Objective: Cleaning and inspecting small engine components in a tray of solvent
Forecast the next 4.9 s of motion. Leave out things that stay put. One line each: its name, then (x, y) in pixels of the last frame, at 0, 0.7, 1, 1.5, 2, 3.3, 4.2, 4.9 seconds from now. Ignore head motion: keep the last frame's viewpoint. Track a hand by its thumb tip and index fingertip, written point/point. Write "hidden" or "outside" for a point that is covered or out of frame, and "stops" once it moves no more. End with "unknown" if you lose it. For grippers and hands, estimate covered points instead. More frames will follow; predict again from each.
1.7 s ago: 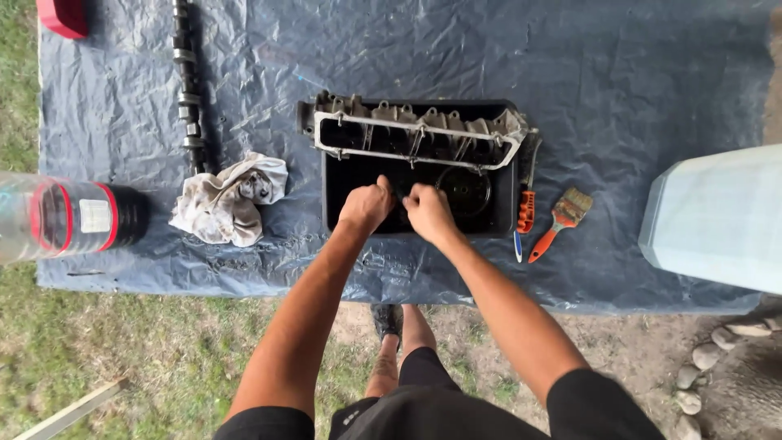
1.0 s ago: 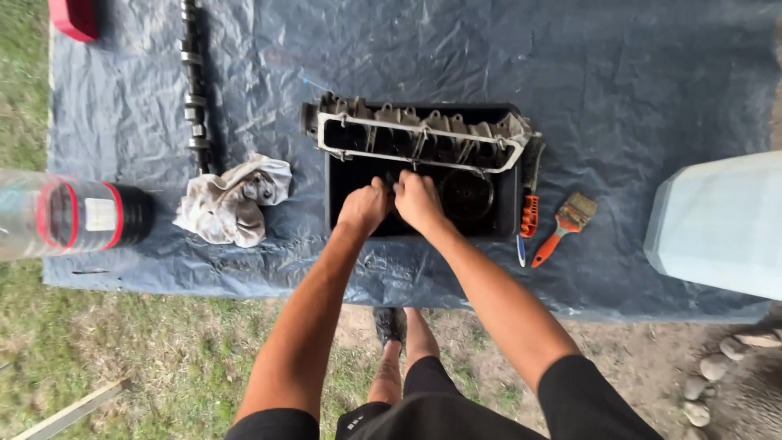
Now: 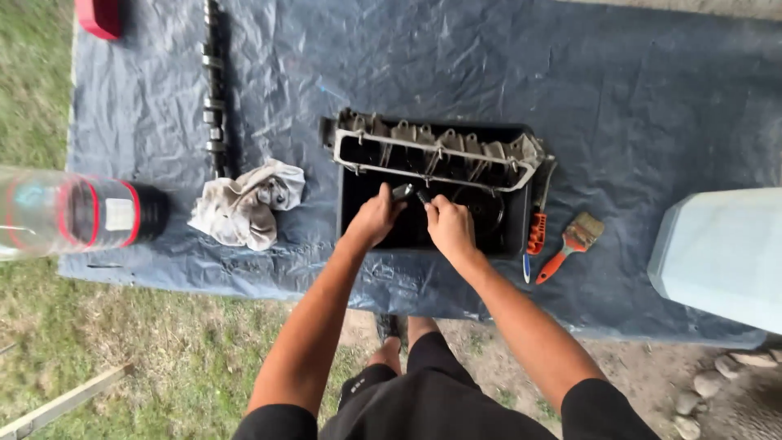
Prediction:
small metal cover plate: (401, 193) (402, 198) (399, 200) (401, 201) (416, 198) (399, 205) stops
small dark scrubbing brush: (423, 197) (429, 207) (415, 198) (411, 201) (421, 194) (405, 199) stops
left hand: (404, 204)/(389, 197) (401, 210)/(391, 205) (404, 209)/(392, 207) (396, 209)/(394, 197) (406, 210)/(409, 209) (387, 216)/(389, 209) (380, 214)/(379, 194) (388, 216)/(386, 197)
right hand: (429, 205)/(433, 210) (433, 211)/(433, 209) (424, 204)/(423, 198) (412, 203)/(413, 204) (425, 198)/(422, 198) (410, 204)/(405, 203) (406, 206)/(404, 203) (408, 209)/(406, 210)

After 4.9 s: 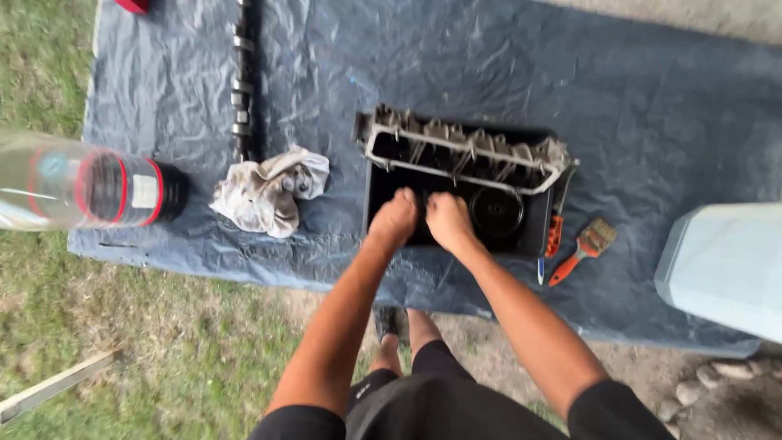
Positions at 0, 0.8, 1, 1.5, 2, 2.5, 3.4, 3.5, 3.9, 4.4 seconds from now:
small dark scrubbing brush: (426, 197) (432, 195) (428, 203) (427, 193) (451, 205) (428, 191) (448, 203) (446, 203) (438, 203) (445, 204)
left hand: (405, 210)/(404, 191) (403, 209)/(406, 204) (405, 208)/(407, 196) (407, 209)/(409, 198) (396, 211)/(402, 194) (406, 206)/(409, 208) (423, 218)/(412, 203) (424, 216)/(413, 203) (422, 221)/(413, 209) (418, 225)/(406, 197)
right hand: (432, 203)/(428, 204) (437, 205)/(433, 206) (431, 211)/(429, 208) (433, 199)/(429, 199) (457, 212)/(454, 207) (433, 198)/(428, 196) (459, 217)/(454, 211) (456, 216)/(452, 209) (447, 214)/(442, 210) (453, 213)/(449, 208)

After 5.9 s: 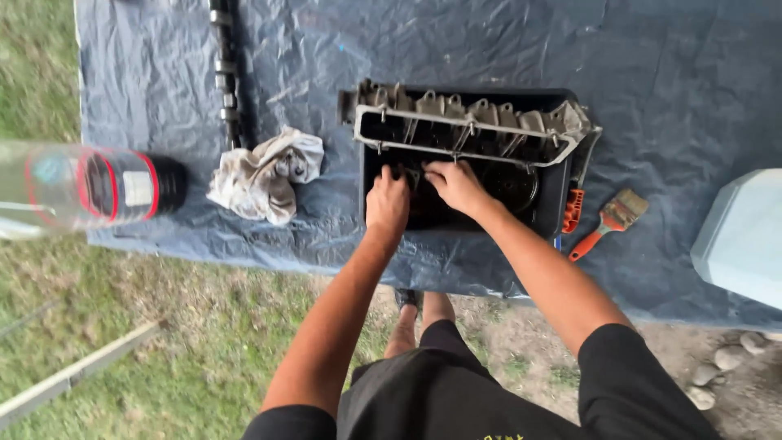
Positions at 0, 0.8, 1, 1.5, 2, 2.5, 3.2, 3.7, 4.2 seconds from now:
small dark scrubbing brush: (420, 167) (426, 183) (425, 179) (416, 159) (423, 174) (410, 162) (423, 172) (416, 162) (438, 188)
left hand: (399, 185)/(399, 168) (408, 193)/(404, 174) (402, 184)/(402, 169) (399, 186)/(400, 184) (397, 183)/(398, 183) (400, 188)/(398, 187) (396, 185)/(394, 179) (397, 186)/(395, 179) (399, 190)/(398, 172)
right hand: (428, 173)/(422, 170) (437, 185)/(433, 184) (433, 184)/(427, 182) (421, 163)/(417, 160) (431, 179)/(426, 175) (417, 169)/(412, 165) (430, 178)/(425, 176) (423, 167)/(418, 163) (448, 195)/(445, 189)

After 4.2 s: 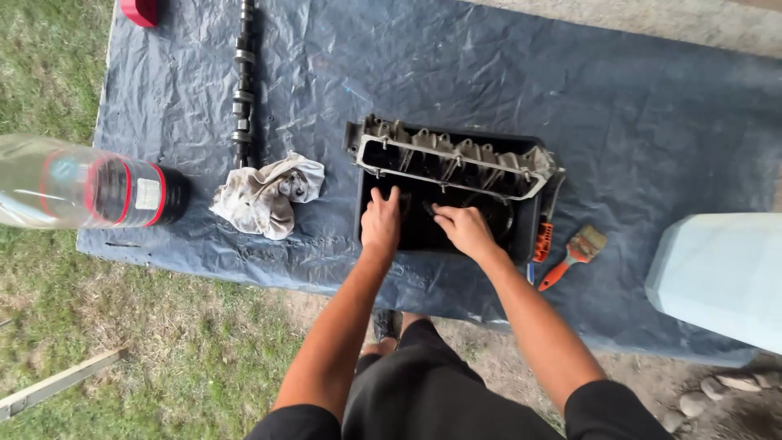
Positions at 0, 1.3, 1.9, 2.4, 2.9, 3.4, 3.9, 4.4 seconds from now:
small metal cover plate: (402, 203) (441, 208) (436, 212) (429, 219) (412, 217) (415, 210) stops
small dark scrubbing brush: (429, 208) (454, 188) (460, 189) (445, 198) (437, 215) (440, 212) (435, 212) (429, 195)
left hand: (393, 208)/(393, 193) (443, 225)/(429, 215) (436, 235)/(418, 194) (431, 232)/(420, 207) (411, 227)/(407, 214) (422, 221)/(409, 208) (410, 206)/(404, 197) (415, 221)/(404, 208)
right hand: (437, 215)/(434, 210) (443, 210)/(458, 191) (454, 212)/(463, 199) (446, 223)/(452, 209) (445, 225)/(444, 221) (451, 222)/(455, 206) (447, 220)/(445, 212) (440, 205)/(436, 196)

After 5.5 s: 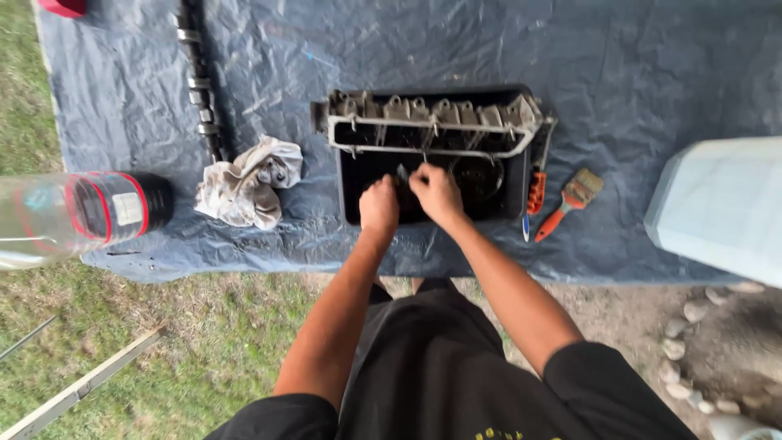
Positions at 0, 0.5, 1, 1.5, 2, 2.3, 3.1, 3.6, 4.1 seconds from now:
small metal cover plate: (398, 187) (394, 186) (393, 183) (385, 173) (387, 173) (385, 175) (390, 175) stops
small dark scrubbing brush: (403, 174) (400, 173) (401, 173) (419, 174) (399, 169) (401, 169) (406, 176) (402, 166) (404, 171)
left hand: (385, 192)/(390, 189) (383, 195)/(387, 191) (393, 190)/(386, 190) (386, 184)/(377, 164) (381, 181)/(382, 168) (370, 179)/(370, 171) (378, 180)/(378, 182) stops
right hand: (412, 179)/(412, 181) (409, 178)/(410, 180) (412, 177)/(411, 181) (429, 179)/(429, 182) (409, 172)/(409, 173) (412, 173)/(413, 175) (415, 179)/(416, 183) (411, 170)/(410, 170) (408, 169)/(408, 173)

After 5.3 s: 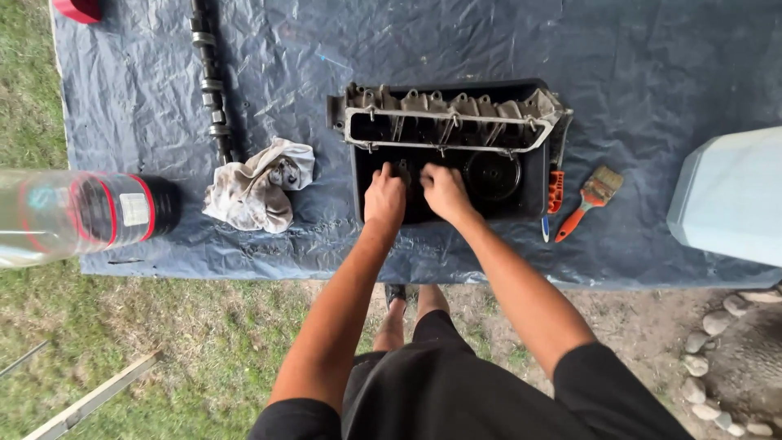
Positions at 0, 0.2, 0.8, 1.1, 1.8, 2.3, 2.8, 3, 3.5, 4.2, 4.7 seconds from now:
small metal cover plate: (403, 174) (406, 174) (404, 173) (405, 172) (404, 165) (406, 171) (406, 175) (404, 172) (411, 183) (423, 190) (422, 184)
small dark scrubbing brush: (418, 176) (416, 168) (413, 170) (414, 177) hidden hidden (416, 180) (424, 177) (447, 169) stops
left hand: (398, 188)/(395, 185) (399, 190)/(399, 186) (394, 191)/(395, 189) (395, 189)/(395, 188) (398, 185)/(397, 186) (398, 187)/(398, 188) (398, 191)/(397, 189) (398, 188)/(397, 187) (407, 204)/(401, 180) (427, 198)/(421, 186) (418, 199)/(420, 177)
right hand: (424, 179)/(421, 178) (419, 169)/(416, 168) (421, 171)/(415, 175) (423, 180)/(419, 183) (418, 167)/(414, 167) (421, 172)/(420, 169) (421, 180)/(420, 180) (418, 171)/(417, 168) (454, 178)/(454, 172) stops

